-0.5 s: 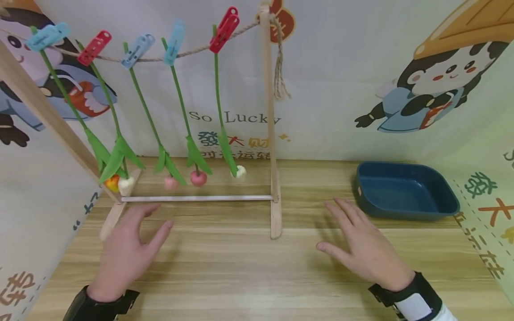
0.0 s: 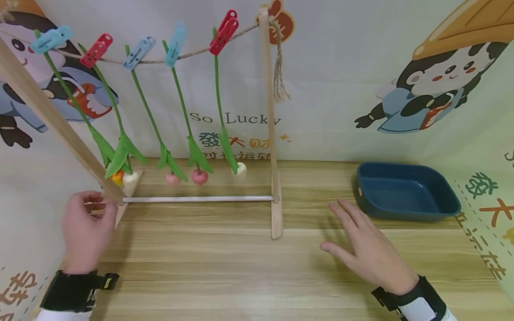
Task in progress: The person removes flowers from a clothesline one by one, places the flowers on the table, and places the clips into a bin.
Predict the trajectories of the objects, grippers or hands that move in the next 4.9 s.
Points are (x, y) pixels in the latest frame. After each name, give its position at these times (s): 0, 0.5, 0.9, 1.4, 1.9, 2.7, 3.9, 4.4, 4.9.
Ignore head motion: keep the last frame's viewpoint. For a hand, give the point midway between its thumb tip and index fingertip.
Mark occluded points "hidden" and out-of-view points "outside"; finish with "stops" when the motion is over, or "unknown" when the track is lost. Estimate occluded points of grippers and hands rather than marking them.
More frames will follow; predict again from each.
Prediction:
wooden clothesline rack: (197, 199) (198, 199) (199, 199) (213, 201) (234, 204) (258, 205) (265, 211) stops
orange-yellow tulip: (94, 135) (91, 135) (94, 133) (111, 137) (144, 137) (179, 137) (190, 139) stops
white tulip with spread leaves: (123, 136) (121, 138) (123, 136) (142, 140) (174, 141) (209, 143) (218, 145) stops
pale pink tulip: (161, 140) (159, 141) (160, 140) (179, 143) (211, 143) (244, 145) (257, 148) stops
dark pink tulip: (190, 135) (189, 136) (190, 136) (211, 137) (242, 139) (275, 142) (290, 145) stops
white tulip with folded leaves: (223, 128) (223, 130) (224, 128) (244, 131) (275, 133) (311, 139) (324, 183) stops
turquoise clothespin: (52, 39) (51, 40) (52, 41) (82, 45) (126, 47) (177, 50) (195, 50) stops
red clothespin: (96, 50) (96, 50) (97, 52) (127, 54) (170, 57) (221, 61) (227, 60) stops
pale blue clothespin: (140, 53) (138, 54) (139, 54) (168, 57) (210, 60) (256, 64) (277, 66) stops
turquoise clothespin: (175, 45) (174, 46) (175, 47) (204, 50) (249, 53) (300, 58) (326, 52) stops
red clothespin: (224, 32) (222, 33) (223, 34) (256, 35) (302, 39) (355, 43) (377, 44) stops
left hand: (111, 195) (108, 176) (114, 179) (127, 180) (152, 183) (177, 182) (171, 178) (170, 156) (188, 119)
right hand: (315, 218) (317, 221) (317, 222) (314, 226) (313, 229) (312, 234) (302, 217) (268, 140) (208, 45)

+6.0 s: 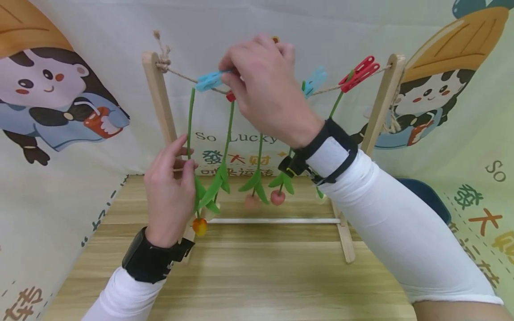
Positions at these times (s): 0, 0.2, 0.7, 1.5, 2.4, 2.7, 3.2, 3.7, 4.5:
orange-yellow tulip: (190, 165) (183, 170) (153, 191) (221, 247) (216, 270) (217, 271) (217, 272) (223, 276) (223, 276)
turquoise clothespin: (212, 80) (216, 79) (275, 133) (390, 183) (388, 207) (386, 208) stops
left hand: (190, 149) (182, 155) (155, 174) (229, 236) (252, 257) (252, 257) (248, 257) (240, 232) (217, 142)
right hand: (218, 82) (223, 82) (276, 138) (379, 183) (377, 203) (377, 205) (380, 193) (382, 148) (261, 90)

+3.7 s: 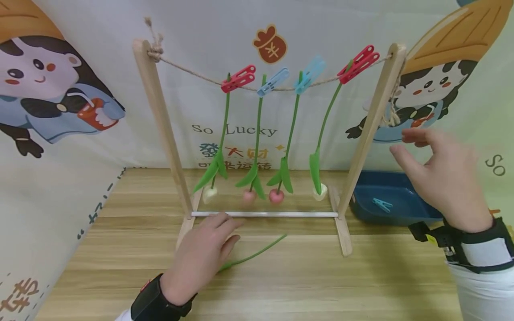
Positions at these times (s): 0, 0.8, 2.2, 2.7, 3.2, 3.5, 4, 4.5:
white tulip with spread leaves: (220, 149) (220, 149) (217, 150) (210, 165) (203, 212) (219, 233) (232, 252) (233, 259)
red clothespin: (239, 78) (239, 78) (244, 81) (268, 85) (312, 142) (347, 171) (392, 184) (389, 200)
left hand: (237, 226) (213, 135) (218, 137) (214, 154) (217, 199) (227, 226) (235, 244) (240, 248)
right hand: (381, 142) (257, 81) (247, 81) (268, 90) (310, 145) (341, 174) (379, 184) (376, 197)

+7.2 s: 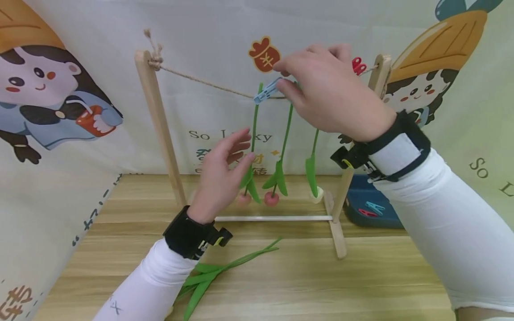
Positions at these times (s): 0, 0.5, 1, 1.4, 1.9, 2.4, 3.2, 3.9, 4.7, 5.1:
pale pink tulip: (252, 155) (251, 155) (247, 157) (238, 165) (227, 190) (226, 224) (238, 259) (238, 259) (238, 260) (226, 272)
pale blue clothespin: (269, 90) (268, 92) (271, 86) (276, 82) (296, 112) (337, 165) (383, 186) (399, 201) (395, 209) (395, 209)
left hand: (246, 144) (248, 147) (245, 150) (238, 157) (230, 181) (237, 213) (244, 252) (241, 256) (242, 255) (246, 231)
right hand: (269, 85) (267, 92) (270, 83) (278, 79) (295, 120) (330, 171) (370, 186) (390, 200) (388, 194) (391, 152)

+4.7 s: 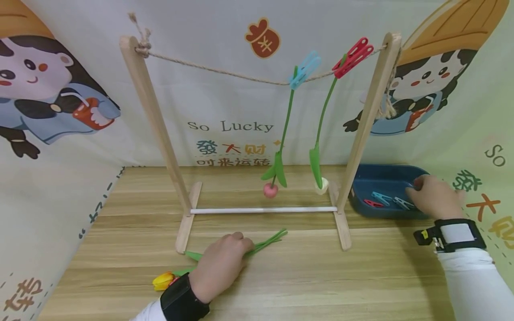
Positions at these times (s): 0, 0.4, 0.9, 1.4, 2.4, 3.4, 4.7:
pale pink tulip: (237, 256) (222, 271) (222, 271) (222, 271) (222, 271) (222, 271) hidden
dark pink tulip: (280, 149) (280, 149) (280, 149) (280, 149) (279, 154) (253, 184) (252, 251)
turquoise clothespin: (305, 70) (305, 70) (305, 70) (305, 70) (305, 68) (347, 116) (373, 187)
left hand: (244, 249) (247, 225) (249, 174) (273, 142) (274, 150) (251, 179) (258, 243)
right hand: (395, 185) (400, 142) (397, 82) (314, 60) (308, 62) (349, 124) (362, 184)

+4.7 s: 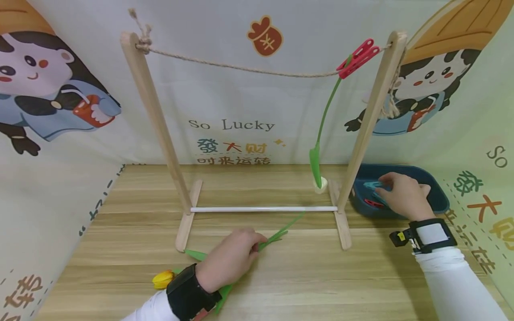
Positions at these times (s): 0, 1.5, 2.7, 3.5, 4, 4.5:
dark pink tulip: (253, 250) (252, 254) (245, 269) stops
turquoise clothespin: (374, 186) (367, 195) stops
red clothespin: (358, 59) (358, 59) (358, 59) (359, 60) (358, 72) (358, 72)
left hand: (258, 242) (254, 249) (285, 143) (313, 140) (310, 143) (306, 142)
right hand: (362, 183) (367, 178) (384, 50) (354, 57) (363, 52) (350, 80)

